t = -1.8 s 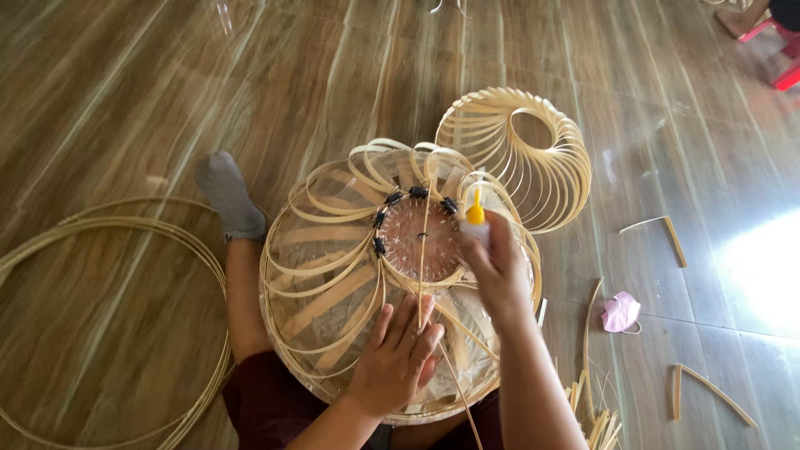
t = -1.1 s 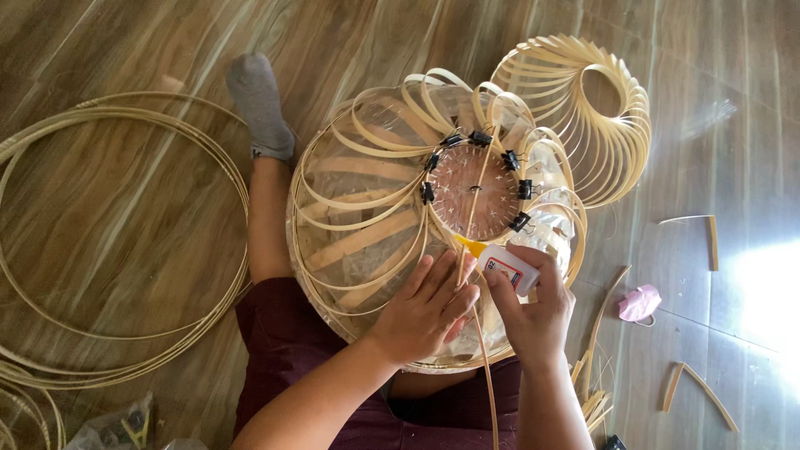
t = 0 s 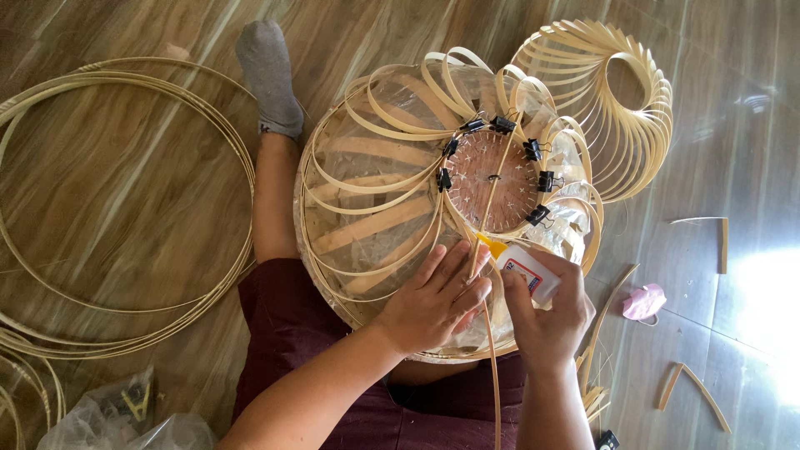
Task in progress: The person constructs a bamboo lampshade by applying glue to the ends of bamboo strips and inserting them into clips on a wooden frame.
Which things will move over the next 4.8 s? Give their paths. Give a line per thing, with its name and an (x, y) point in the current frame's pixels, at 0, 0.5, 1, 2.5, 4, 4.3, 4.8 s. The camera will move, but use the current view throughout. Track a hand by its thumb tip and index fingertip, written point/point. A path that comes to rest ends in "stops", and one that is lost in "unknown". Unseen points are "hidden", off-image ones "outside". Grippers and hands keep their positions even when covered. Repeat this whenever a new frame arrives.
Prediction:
white glue bottle with yellow cap: (525, 270) (525, 269) (519, 260) (494, 147) stops
right hand: (508, 269)/(537, 255) (510, 269)/(535, 255) (503, 262)/(529, 246) (519, 226)/(541, 240) (462, 214)/(474, 213) (451, 211)/(474, 212) (449, 214)/(475, 214)

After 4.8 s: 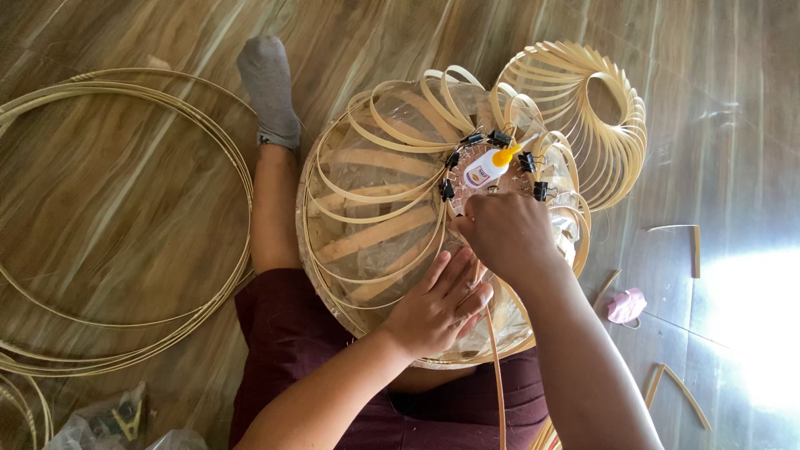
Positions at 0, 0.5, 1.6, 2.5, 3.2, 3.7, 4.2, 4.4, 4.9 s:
round lampshade frame with bamboo loops: (442, 220) (442, 220) (442, 220) (432, 192) (476, 200) (485, 203) stops
knife with wooden handle: hidden hidden hidden hidden hidden (567, 440) (504, 381) (501, 378) (501, 373)
thin bamboo strip: (495, 352) (479, 361) (504, 349) (533, 323) (587, 300) stops
left hand: (478, 314)/(487, 283) (476, 318)/(479, 300) (455, 326)/(481, 315) (340, 300)/(342, 291) (377, 316)/(381, 308) (352, 338)/(353, 314) stops
right hand: (452, 223)/(477, 221) (502, 355)/(500, 329) outside/(443, 416) outside/(541, 447) (530, 429)/(533, 429) (513, 410)/(521, 395) (456, 348)/(464, 335) stops

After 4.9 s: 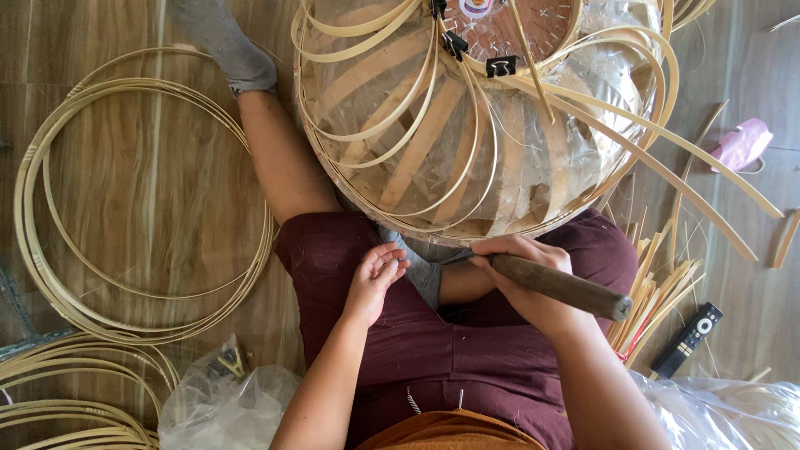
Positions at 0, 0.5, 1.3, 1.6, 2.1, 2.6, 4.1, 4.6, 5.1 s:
knife with wooden handle: (535, 278) (446, 270) (410, 252) (404, 249) (516, 314) (493, 314) (439, 250) (455, 248) (504, 271)
thin bamboo strip: (646, 156) (646, 156) (560, 192) (563, 183) (556, 178) (590, 148) stops
thin bamboo strip: (660, 130) (660, 130) (660, 130) (660, 130) (660, 130) (660, 130) (572, 158) (575, 162) (571, 156)
left hand: (394, 262)/(396, 248) (451, 304)/(441, 239) (435, 231)/(438, 217) (425, 230)/(427, 213) (536, 309)/(558, 295) (478, 344)/(478, 328) (443, 230)/(445, 213) (454, 223)/(452, 206) (510, 247)/(512, 235)
right hand: (474, 259)/(480, 246) (448, 273)/(439, 254) (479, 246)/(490, 242) (463, 240)/(475, 237) (460, 239)/(468, 230) (486, 254)/(481, 235) (581, 247)/(588, 226) (508, 229)/(517, 224) (500, 222)/(512, 220)

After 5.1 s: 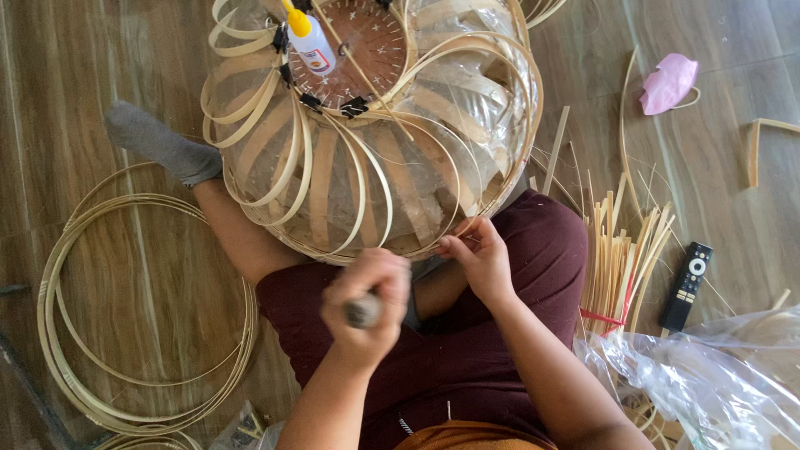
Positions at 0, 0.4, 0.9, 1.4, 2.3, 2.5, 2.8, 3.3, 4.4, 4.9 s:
round lampshade frame with bamboo loops: (372, 110) (372, 110) (372, 110) (372, 110) (372, 110) (363, 102) (364, 123) (377, 166) (366, 167) (363, 147)
knife with wooden handle: (369, 304) (436, 308) (596, 204) (630, 207) (604, 200) (597, 173) stops
thin tapered bamboo strip: hidden hidden hidden hidden hidden hidden hidden hidden (639, 268) (659, 262)
left hand: (405, 272)/(399, 262) (474, 281)/(472, 262) (413, 295)/(407, 265) (417, 294)/(414, 256) (394, 301)/(373, 265) (406, 306)/(368, 269) (390, 302)/(349, 260) (273, 270)/(242, 253) (314, 288)/(315, 275) (269, 303)/(256, 291)
right hand: (446, 238)/(457, 232) (433, 284)/(441, 259) (578, 210)/(582, 214) (625, 203)/(623, 204) (577, 199)/(588, 202) (548, 132)/(538, 130) (521, 144)/(503, 140) (457, 312)/(429, 325) (611, 257)/(623, 265) (663, 221)/(654, 227)

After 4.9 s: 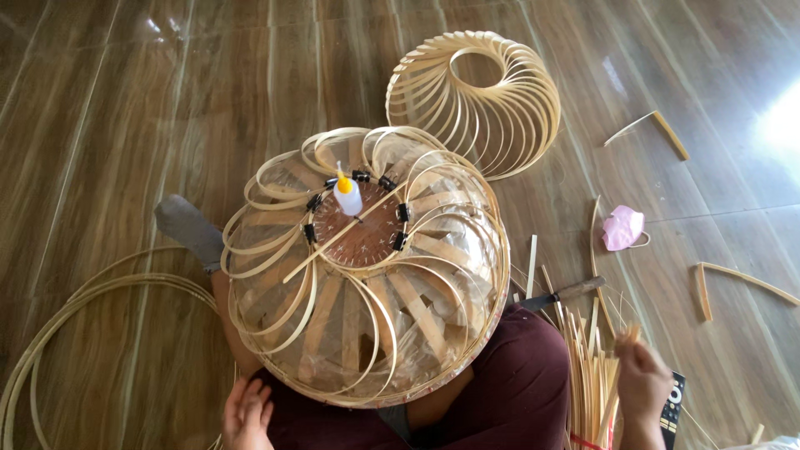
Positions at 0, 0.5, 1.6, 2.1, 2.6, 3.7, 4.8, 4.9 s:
thin tapered bamboo strip: (621, 375) (574, 408) (438, 406) (738, 287) (746, 256) stops
flat pale bamboo strip: hidden hidden hidden hidden (606, 302) (526, 329) (424, 400) (432, 404)
left hand: (254, 392)/(242, 378) (362, 395)/(348, 368) (384, 369)/(375, 359) (403, 397)/(403, 374) (329, 377)/(324, 365) (342, 382)/(325, 352) (366, 410)/(373, 381) (368, 410)/(370, 380)
right hand: (622, 337)/(616, 343) (475, 365)/(476, 350) (501, 427)/(487, 409) (614, 331)/(616, 322) (600, 337)/(605, 346) (498, 311)/(487, 294) (469, 427)/(468, 421) (468, 426)/(464, 422)

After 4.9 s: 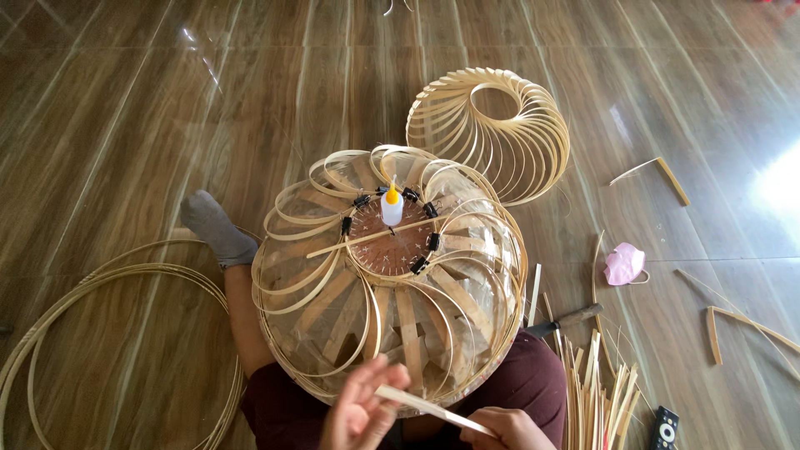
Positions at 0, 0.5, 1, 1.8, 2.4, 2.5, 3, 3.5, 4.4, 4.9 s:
flat pale bamboo strip: (435, 410) (406, 396) (419, 389) (481, 354) (427, 324) (425, 323) (428, 313) (427, 299) (422, 313) (419, 317)
flat pale bamboo strip: hidden (427, 378) (421, 376) (415, 308) (410, 298) stops
left hand: (382, 405)/(386, 376) (406, 390)/(407, 359) (393, 362)/(398, 351) (380, 312)/(376, 288) (388, 316)/(394, 287) (389, 315)/(393, 286) (389, 313)/(393, 284) (387, 310)/(395, 284) (407, 326)/(395, 279) (403, 323)/(394, 279)
right hand: (470, 436)/(465, 432) (432, 395)/(420, 373) (438, 392)/(434, 383) (459, 346)/(447, 319) (440, 337)/(426, 308) (439, 336)/(426, 307) (436, 327)/(432, 298) (430, 302)/(428, 284) (431, 324)/(424, 300) (430, 323)/(414, 298)

